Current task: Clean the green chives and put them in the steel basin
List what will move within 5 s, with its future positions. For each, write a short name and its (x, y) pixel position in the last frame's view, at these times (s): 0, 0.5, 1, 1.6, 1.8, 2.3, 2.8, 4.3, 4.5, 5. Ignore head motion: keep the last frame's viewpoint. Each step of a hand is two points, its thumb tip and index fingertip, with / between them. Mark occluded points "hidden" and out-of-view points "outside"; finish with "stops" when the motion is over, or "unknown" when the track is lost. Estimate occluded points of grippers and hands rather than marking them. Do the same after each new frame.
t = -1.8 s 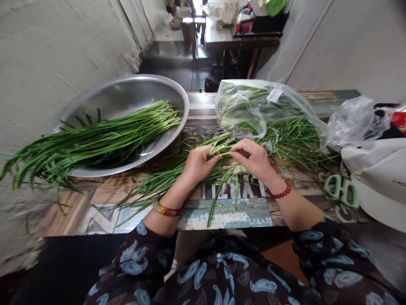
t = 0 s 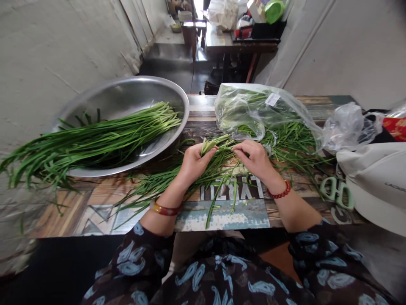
left hand: (216, 150)/(218, 152) (221, 157)/(213, 166) (221, 158)/(214, 167) (212, 147)/(210, 156) (211, 147)/(210, 153) (213, 149)/(213, 153) (219, 152)/(217, 160) (220, 153)/(214, 160) (220, 154)/(215, 161) (223, 155)/(217, 162)
right hand: (235, 152)/(232, 153) (237, 148)/(236, 156) (228, 156)/(229, 161) (239, 148)/(238, 150) (236, 151)/(236, 152) (232, 155)/(230, 155) (234, 152)/(231, 153) (236, 149)/(237, 154) (236, 149)/(238, 155) (240, 145)/(240, 153)

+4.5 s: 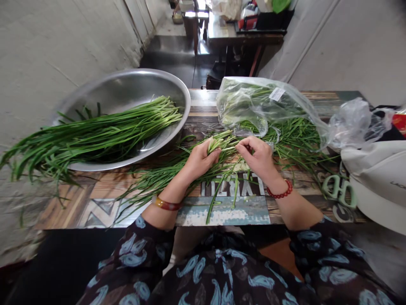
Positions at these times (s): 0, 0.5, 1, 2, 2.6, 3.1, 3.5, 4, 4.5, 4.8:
handful of green chives: (190, 164) (194, 164) (199, 164) hidden (131, 176) (135, 201) (151, 221) (175, 192) (163, 194) (138, 230)
left hand: (222, 150)/(216, 157) (225, 150)/(218, 158) (199, 128)/(200, 134) outside/(140, 49) outside/(28, 98) outside/(35, 118) outside/(63, 124) (49, 81)/(88, 120) (5, 47)/(86, 108) outside/(63, 108)
right hand: (237, 145)/(239, 151) (242, 140)/(241, 149) (235, 147)/(231, 148) (241, 139)/(229, 129) (228, 174)/(222, 178) (237, 174)/(229, 173) (245, 168)/(236, 164) (251, 163)/(242, 158) (226, 182)/(222, 179) (213, 183)/(210, 188)

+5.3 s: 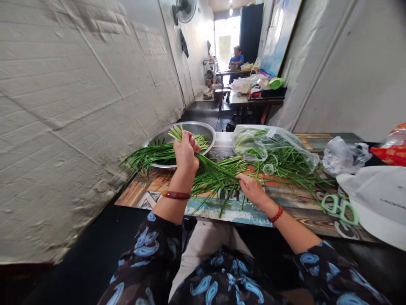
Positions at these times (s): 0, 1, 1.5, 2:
handful of green chives: (206, 162) (195, 119) (176, 144) (174, 146)
left hand: (186, 127)/(191, 137) (206, 92)/(203, 100) (197, 149)/(192, 135) unknown
right hand: (241, 181)/(234, 180) (231, 182)/(226, 181) stops

